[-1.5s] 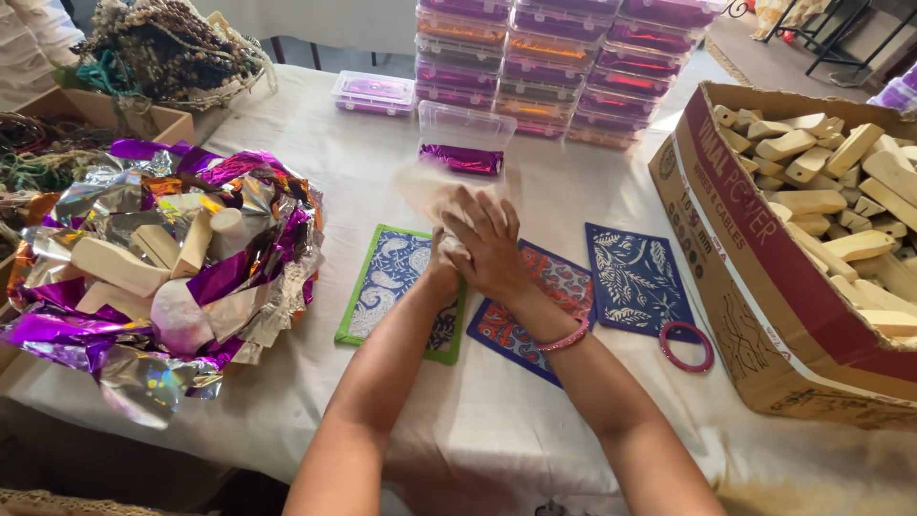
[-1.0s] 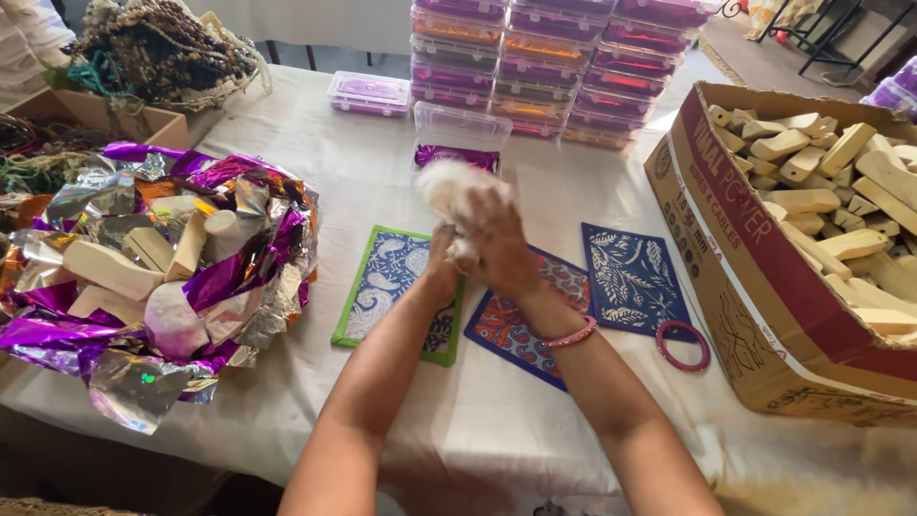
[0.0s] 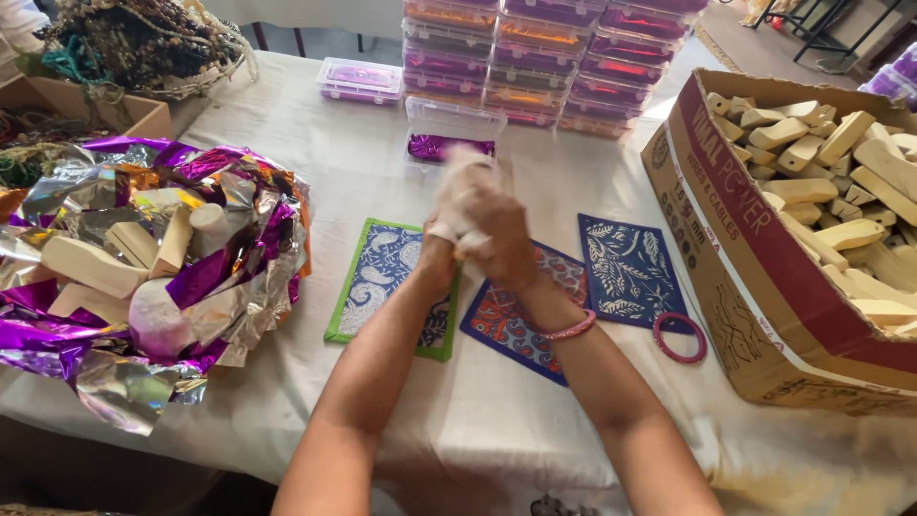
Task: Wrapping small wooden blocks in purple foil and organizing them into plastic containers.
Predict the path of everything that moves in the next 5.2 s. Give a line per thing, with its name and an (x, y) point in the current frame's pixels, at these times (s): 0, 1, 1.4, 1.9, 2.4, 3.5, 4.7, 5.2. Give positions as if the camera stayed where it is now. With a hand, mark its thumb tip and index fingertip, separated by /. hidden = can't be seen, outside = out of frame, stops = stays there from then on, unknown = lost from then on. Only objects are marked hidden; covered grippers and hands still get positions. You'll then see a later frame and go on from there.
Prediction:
white cloth: (463, 193) (492, 190) (521, 221) (492, 226) (494, 201) (476, 205) stops
small wooden block: hidden (470, 216) (490, 227) (471, 199) (478, 253) hidden hidden (458, 252)
left hand: (461, 209)/(472, 194) (467, 204)/(474, 187) (496, 225)/(494, 207) (473, 206)/(467, 197) (489, 218)/(496, 207) (457, 203)/(456, 182) (455, 204)/(470, 194) (458, 203)/(464, 185)
right hand: (471, 229)/(478, 195) (497, 212)/(500, 190) (520, 197)/(521, 192) (489, 223)/(490, 199) (494, 212)/(503, 183) (476, 239)/(479, 202) (459, 246)/(462, 209) (464, 243)/(464, 209)

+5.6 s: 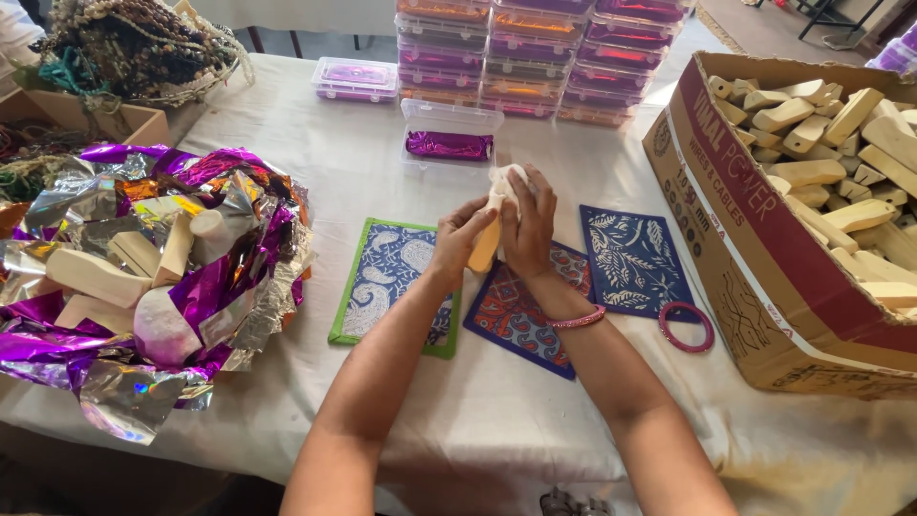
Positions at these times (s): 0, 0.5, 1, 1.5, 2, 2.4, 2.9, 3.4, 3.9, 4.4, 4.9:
white cloth: (506, 188) (492, 193) (480, 199) (471, 199) (476, 199) (481, 197) (491, 191) (477, 227) (481, 218) (465, 193) (461, 186)
small wooden block: (486, 241) (476, 240) (466, 244) (463, 244) (466, 240) (464, 241) (464, 220) (451, 208) (438, 217) (447, 221) (463, 230)
small wooden block: hidden hidden hidden hidden (479, 257) (476, 260) (477, 257) (477, 257) (481, 193) (471, 239) (481, 241)
left hand: (488, 210)/(496, 197) (465, 208)/(478, 194) (438, 192)/(468, 185) (437, 193)/(471, 192) (441, 191)/(472, 182) (442, 191)/(476, 192) (472, 208)/(470, 186) (454, 196)/(455, 179) (433, 198)/(444, 199) (462, 209)/(442, 190) (456, 202)/(470, 190)
right hand: (505, 200)/(511, 171) (480, 214)/(483, 191) (466, 227)/(468, 208) (467, 232)/(459, 213) (475, 215)/(477, 189) (484, 217)/(481, 187) (499, 206)/(499, 179) (474, 223)/(487, 204) (472, 225)/(497, 183) (487, 218)/(482, 191) (480, 214)/(489, 177)

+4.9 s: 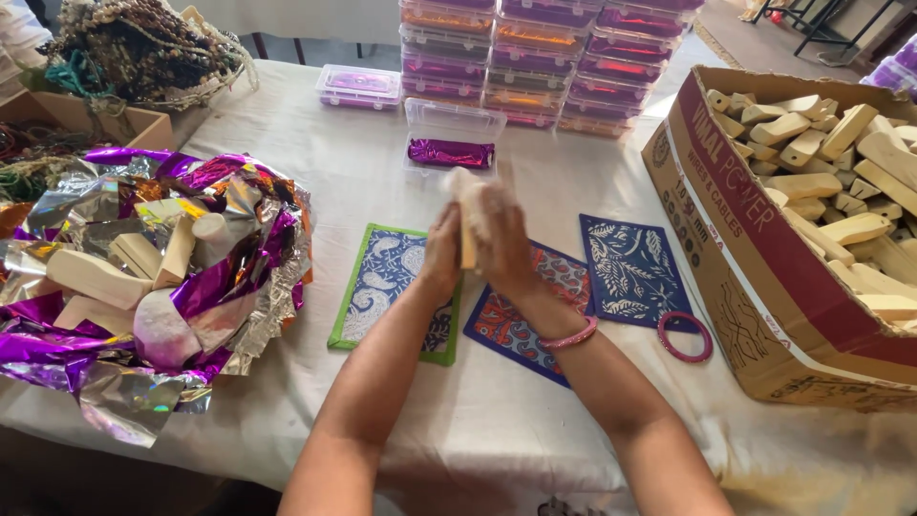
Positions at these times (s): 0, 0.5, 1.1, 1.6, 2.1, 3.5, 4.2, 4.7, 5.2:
white cloth: (467, 193) (502, 200) (498, 219) (493, 219) (460, 233) (507, 222) (486, 255) (485, 209) (488, 218)
small wooden block: (467, 236) (483, 239) (472, 231) (469, 228) (449, 235) (451, 240) (456, 242) (447, 241) (459, 238)
small wooden block: (486, 248) (494, 250) (481, 233) (476, 229) (472, 204) (460, 233) (467, 221) (472, 249) (471, 242)
left hand: (461, 209)/(475, 198) (487, 216)/(498, 211) (462, 209)/(472, 202) (463, 207)/(471, 201) (430, 201)/(458, 199) (429, 197)/(445, 204) (446, 199)/(456, 202) (429, 196)/(452, 212) (447, 199)/(440, 181)
right hand: (485, 221)/(495, 185) (515, 204)/(521, 185) (487, 219)/(498, 201) (487, 218)/(498, 193) (465, 252)/(467, 239) (520, 216)/(527, 197) (465, 239)/(467, 218) (481, 237)/(478, 228) (485, 227)/(495, 200)

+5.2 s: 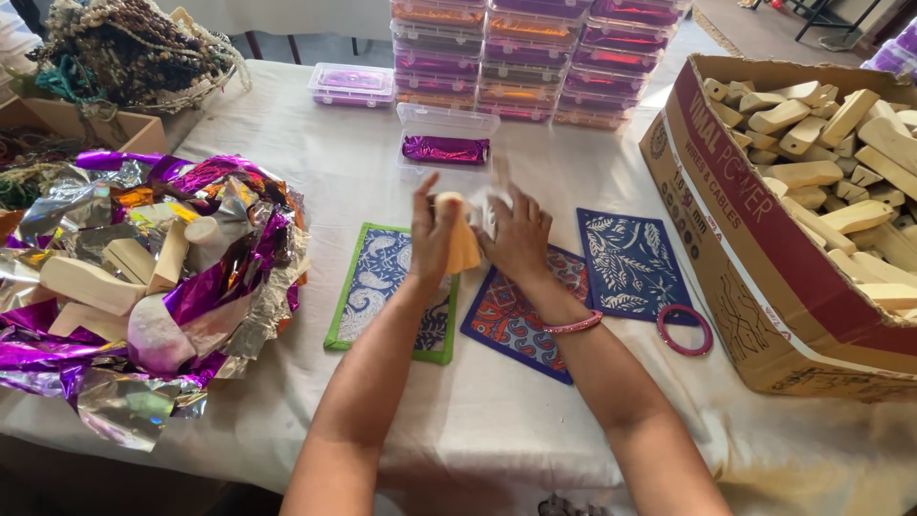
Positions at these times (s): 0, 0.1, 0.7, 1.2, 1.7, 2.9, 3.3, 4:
white cloth: (486, 215) (486, 212) (485, 188) (481, 202) (482, 199) (509, 235) (500, 225) (506, 229)
small wooden block: (457, 235) (471, 238) (466, 254) (467, 258) (468, 260) (482, 253) stops
left hand: (444, 197)/(436, 178) (476, 216)/(460, 184) (459, 214)/(479, 214) (469, 216)/(484, 216) (478, 221)/(487, 223) (488, 223)/(487, 224) stops
right hand: (483, 223)/(492, 196) (487, 235)/(495, 213) (467, 220)/(475, 185) (474, 219)/(473, 192) (479, 213)/(481, 196) (500, 196)/(501, 207) (488, 209)/(494, 207) (510, 195)/(504, 202)

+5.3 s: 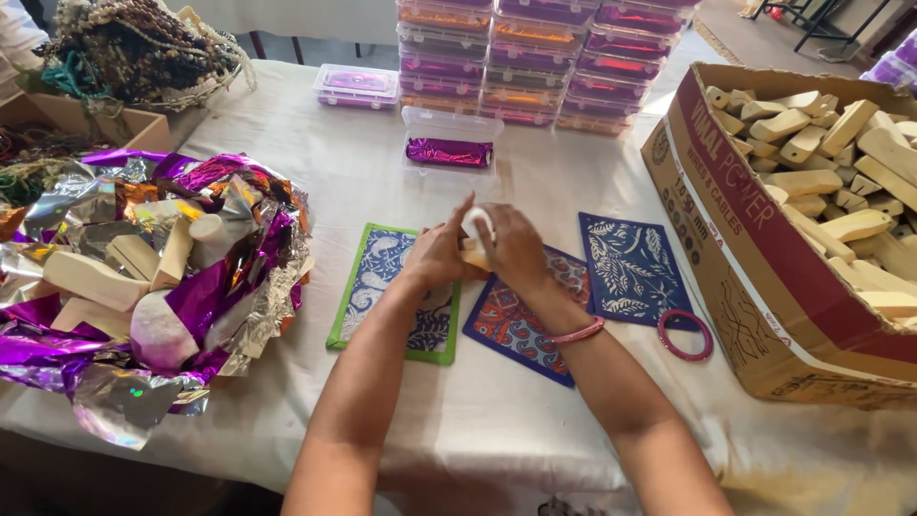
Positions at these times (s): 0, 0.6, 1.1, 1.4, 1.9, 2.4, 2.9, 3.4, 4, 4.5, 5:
white cloth: (479, 222) (508, 229) (511, 230) (506, 211) (506, 218) (493, 229) (481, 230) (507, 221) (498, 220) stops
small wooden block: (476, 254) (502, 248) (503, 250) (493, 247) (491, 248) (486, 249) hidden hidden hidden (485, 249) (489, 249)
left hand: (482, 282)/(473, 197) (478, 264)/(463, 185) (465, 272)/(462, 190) (482, 271)/(469, 191) (483, 271)/(466, 191) (481, 271)/(467, 193) (479, 271)/(466, 192) (476, 270)/(470, 195) (478, 273)/(476, 202) (488, 266)/(482, 223) (486, 269)/(481, 212)
right hand: (474, 223)/(484, 211) (469, 235)/(472, 220) (469, 236)/(478, 221) (504, 218)/(513, 205) (501, 221)/(510, 219) (492, 224)/(498, 210) (481, 228)/(488, 219) (473, 233)/(479, 215) (470, 236)/(481, 218) (487, 228)/(496, 208) (493, 225)/(502, 209)

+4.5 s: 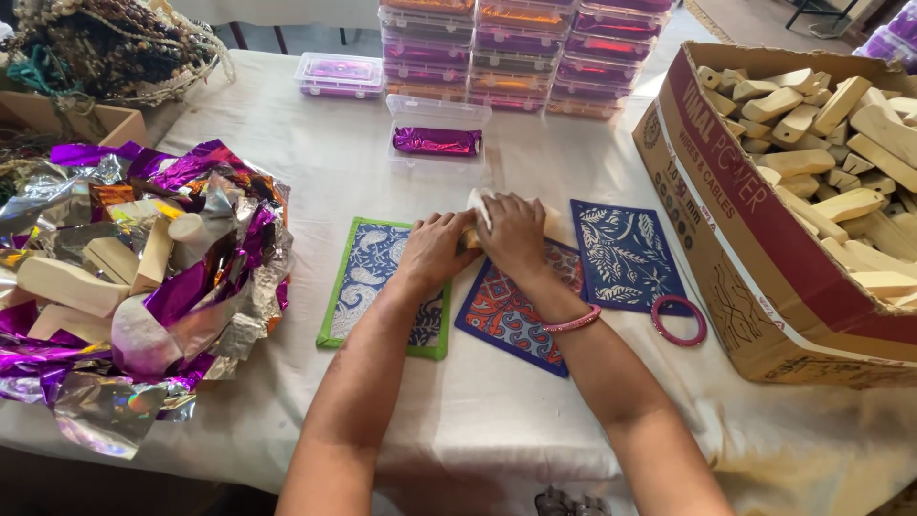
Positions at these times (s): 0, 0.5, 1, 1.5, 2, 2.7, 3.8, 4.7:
white cloth: (483, 206) (489, 205) (485, 201) (494, 197) (480, 206) (491, 201) (486, 182) (459, 181)
small wooden block: (477, 236) (482, 236) (480, 235) (485, 232) (479, 234) (484, 235) (472, 215) (463, 231)
left hand: (481, 254)/(473, 210) (479, 256)/(472, 199) (481, 257)/(465, 185) (481, 258)/(461, 180) (478, 258)/(462, 180) (480, 258)/(468, 183) (476, 219)/(471, 190) (455, 201)/(479, 198)
right hand: (479, 215)/(487, 194) (485, 212)/(493, 195) (479, 213)/(490, 194) (491, 207)/(501, 188) (474, 214)/(482, 196) (487, 209)/(496, 192) (482, 203)/(487, 177) (472, 206)/(478, 172)

